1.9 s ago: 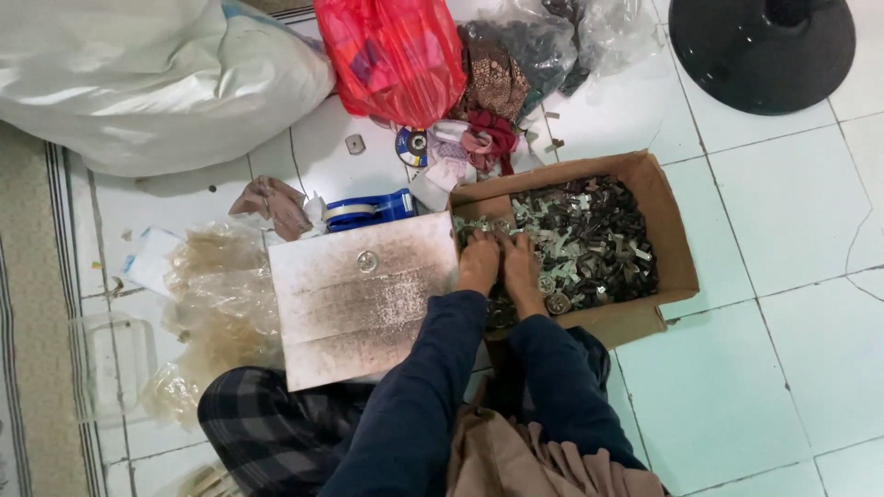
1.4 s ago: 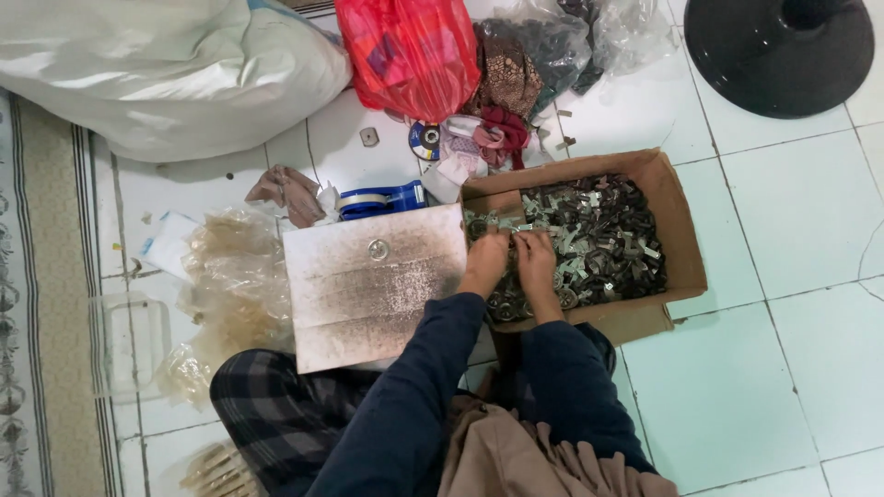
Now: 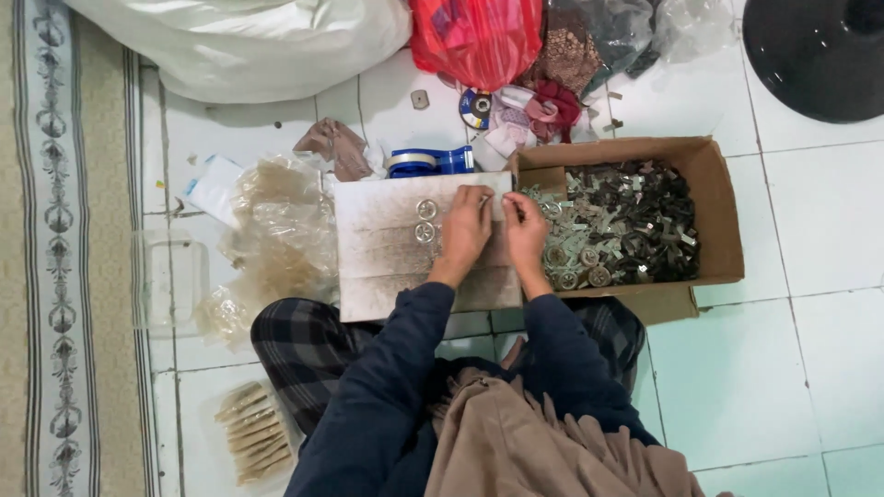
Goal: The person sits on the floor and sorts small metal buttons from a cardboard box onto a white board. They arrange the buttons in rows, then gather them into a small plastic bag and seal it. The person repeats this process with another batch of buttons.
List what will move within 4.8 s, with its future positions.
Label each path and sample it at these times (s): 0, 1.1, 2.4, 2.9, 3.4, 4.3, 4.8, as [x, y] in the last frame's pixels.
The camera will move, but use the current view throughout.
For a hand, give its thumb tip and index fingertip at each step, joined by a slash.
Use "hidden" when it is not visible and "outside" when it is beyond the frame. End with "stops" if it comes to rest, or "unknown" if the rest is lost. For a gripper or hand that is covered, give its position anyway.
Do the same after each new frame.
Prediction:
round silver metal button: hidden [560, 201] [426, 252] stops
round silver metal button: hidden hidden hidden hidden [560, 213] [426, 270] [426, 272]
left hand: [489, 201]/[490, 194] [555, 203]/[555, 194] [538, 221]/[546, 202] [544, 224]/[544, 208] [557, 214]/[555, 209] [420, 270]/[411, 262] [553, 226]/[555, 218]
right hand: [505, 200]/[506, 193] [562, 203]/[568, 197] [554, 200]/[556, 197] [560, 221]/[562, 205] [566, 217]/[568, 213] [426, 264]/[432, 253] [556, 212]/[554, 205]

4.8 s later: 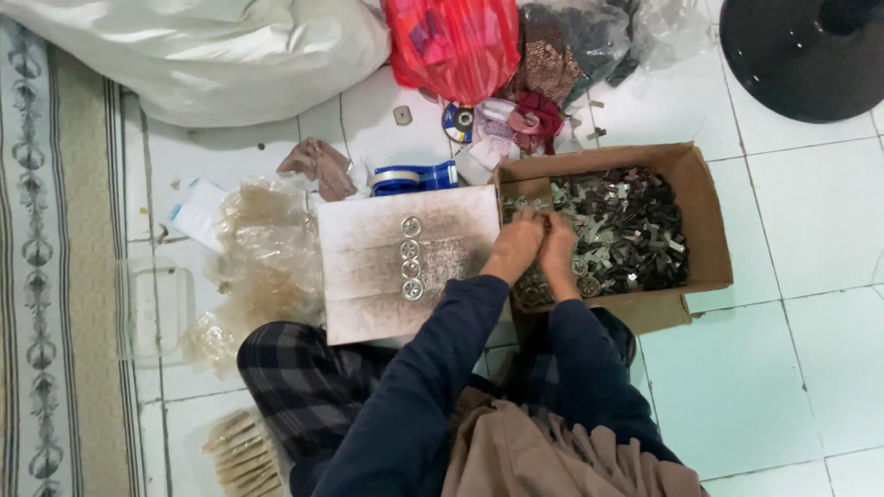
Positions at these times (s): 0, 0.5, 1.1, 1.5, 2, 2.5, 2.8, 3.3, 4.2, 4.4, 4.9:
round bronze metal button: hidden hidden hidden [474, 268] [408, 303] [434, 284] [408, 305] stops
round silver metal button: hidden hidden hidden hidden hidden hidden hidden hidden [529, 266] [534, 266] [474, 237]
left hand: [536, 235]/[537, 227] [518, 224]/[514, 212] [537, 224]/[539, 229] [470, 267]/[471, 261] [407, 305]/[402, 303] [436, 293]/[432, 285] [536, 268]/[537, 258] [527, 261]/[528, 265] [525, 256]/[526, 254] [524, 251]/[523, 249] [465, 236]/[461, 231]
right hand: [538, 221]/[535, 214] [545, 212]/[539, 204] [548, 220]/[543, 219] [472, 273]/[478, 264] [410, 302]/[416, 294] [438, 281]/[439, 276] [545, 250]/[543, 243] [547, 267]/[547, 260] [527, 274]/[538, 251] [530, 273]/[543, 252] [470, 244]/[476, 222]

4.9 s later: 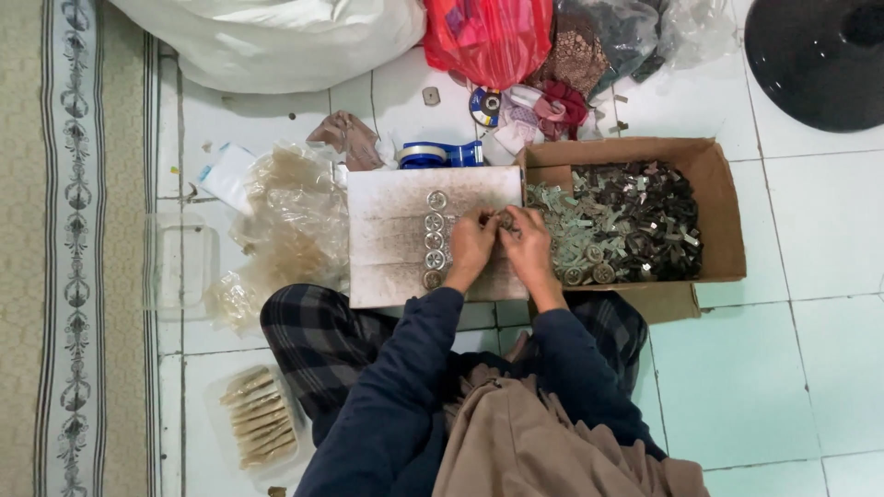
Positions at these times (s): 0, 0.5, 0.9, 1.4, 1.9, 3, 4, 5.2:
round silver metal button: [504, 220] [455, 200] [459, 200] stops
round silver metal button: hidden hidden hidden hidden [568, 242] [462, 223] stops
round bronze metal button: hidden hidden hidden hidden hidden hidden [561, 235] [460, 246]
left hand: [497, 218]/[491, 213] [443, 227]/[449, 207] [446, 224]/[452, 206] [552, 255]/[552, 245] [559, 240]/[560, 232] [491, 239]/[494, 225] [553, 238]/[554, 231] [547, 254]/[552, 250]
right hand: [500, 227]/[508, 205] [455, 210]/[455, 189] [464, 212]/[466, 181] [560, 248]/[558, 232] [573, 240]/[577, 235] [515, 212]/[520, 206] [566, 236]/[567, 232] [557, 239]/[560, 231]

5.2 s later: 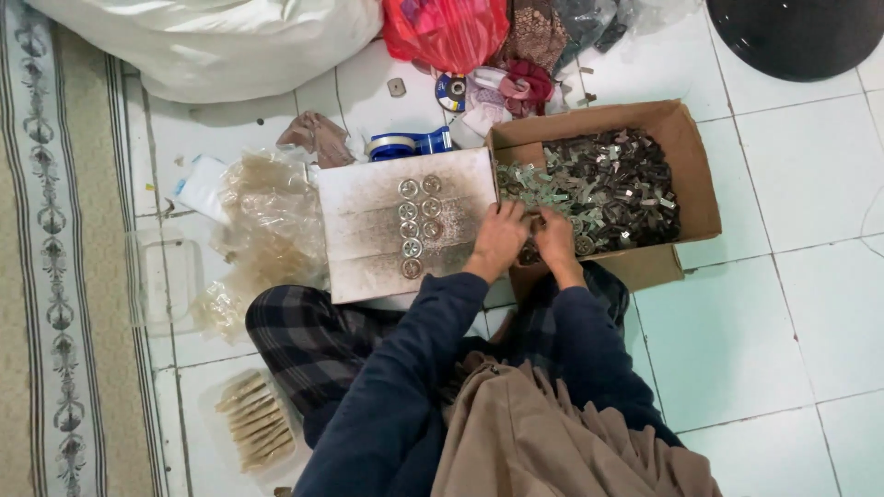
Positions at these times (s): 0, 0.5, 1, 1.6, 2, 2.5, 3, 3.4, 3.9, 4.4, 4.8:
round silver metal button: hidden hidden [466, 236] [436, 249] stops
round bronze metal button: hidden hidden hidden hidden hidden hidden [536, 220] [535, 228] [490, 252] [447, 276] [440, 269]
left hand: [522, 228]/[528, 223] [515, 235]/[514, 236] [460, 236]/[463, 226] [434, 259]/[429, 249] [522, 224]/[524, 221] [514, 222]/[513, 226] [533, 219]/[534, 206] [532, 236]/[533, 214] [483, 256]/[486, 250] [440, 274]/[436, 273] [437, 271]/[428, 272]
right hand: [533, 213]/[536, 205] [524, 237]/[525, 228] [470, 237]/[470, 226] [447, 238]/[449, 231] [537, 208]/[537, 203] [528, 225]/[528, 224] [549, 222]/[549, 213] [543, 229]/[546, 220] [501, 260]/[503, 250] [459, 270]/[464, 264] [457, 260]/[458, 256]

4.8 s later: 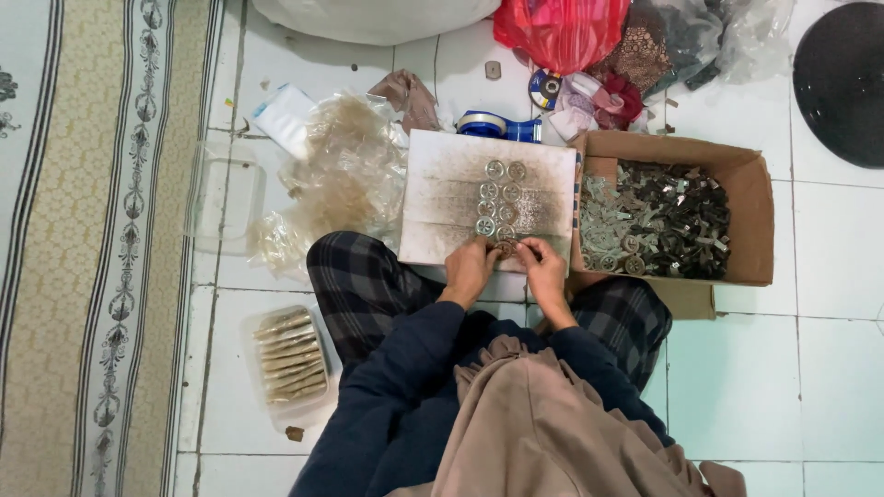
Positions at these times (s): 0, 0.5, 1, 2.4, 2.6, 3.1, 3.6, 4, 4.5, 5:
small clear plastic bag: hidden hidden hidden [346, 210] [344, 217] [386, 236] [446, 257] [456, 250] [457, 248] [456, 204]
left hand: [498, 252]/[487, 250] [498, 249]/[493, 244] [378, 218]/[383, 210] [324, 211]/[337, 213] [289, 207]/[296, 211] [341, 214]/[336, 195] [419, 260]/[427, 230] [444, 232]/[435, 213] [450, 245]/[455, 223] [439, 193]/[450, 170]
right hand: [519, 246]/[521, 242] [574, 236]/[580, 231] [462, 197]/[459, 189] [364, 194]/[362, 191] [380, 203]/[383, 205] [416, 265]/[416, 263] [482, 233]/[478, 225] [474, 239]/[477, 231] [471, 243]/[470, 230] [486, 171]/[497, 160]

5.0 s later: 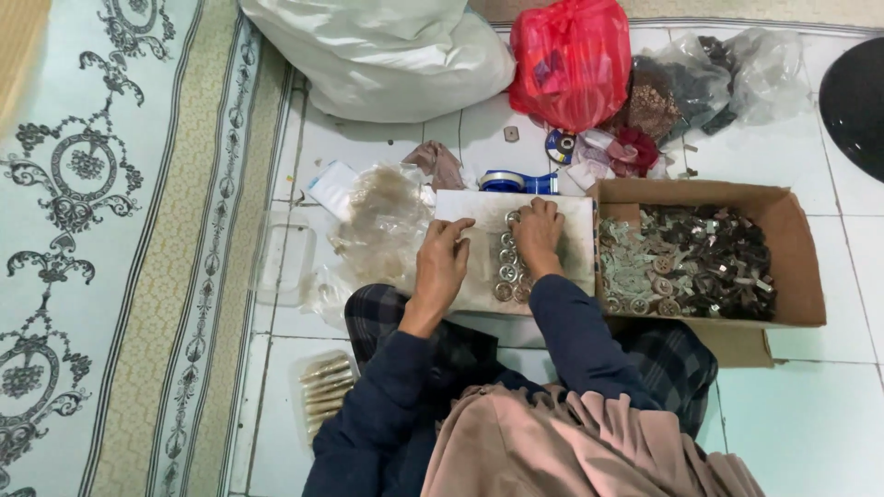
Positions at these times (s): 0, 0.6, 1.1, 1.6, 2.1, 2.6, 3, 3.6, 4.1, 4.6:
round silver metal button: [514, 218] [516, 229] [499, 244] hidden hidden hidden hidden hidden hidden hidden
round silver metal button: [535, 221] [535, 221] [535, 221] [534, 219] [542, 228] [533, 239] hidden hidden hidden hidden
small clear plastic bag: [477, 251] [486, 245] [485, 252] [484, 254] [480, 256] [482, 255] [484, 256] [476, 260] [479, 258] [461, 264]
left hand: [462, 242]/[470, 222] [485, 223]/[489, 214] [490, 230]/[494, 223] [480, 234]/[490, 243] [467, 243]/[481, 236] [477, 233]/[488, 226] [472, 237]/[485, 230] [461, 256]/[468, 233] [460, 246]/[470, 229] [429, 261]/[446, 233]
right hand: [512, 223]/[521, 212] [522, 230]/[530, 224] [496, 240]/[502, 237] [546, 225]/[533, 210] [543, 237]/[543, 220] [522, 246]/[542, 224] [507, 226]/[510, 209] [517, 241]/[523, 237] [493, 240]/[494, 233] [504, 265]/[513, 253]

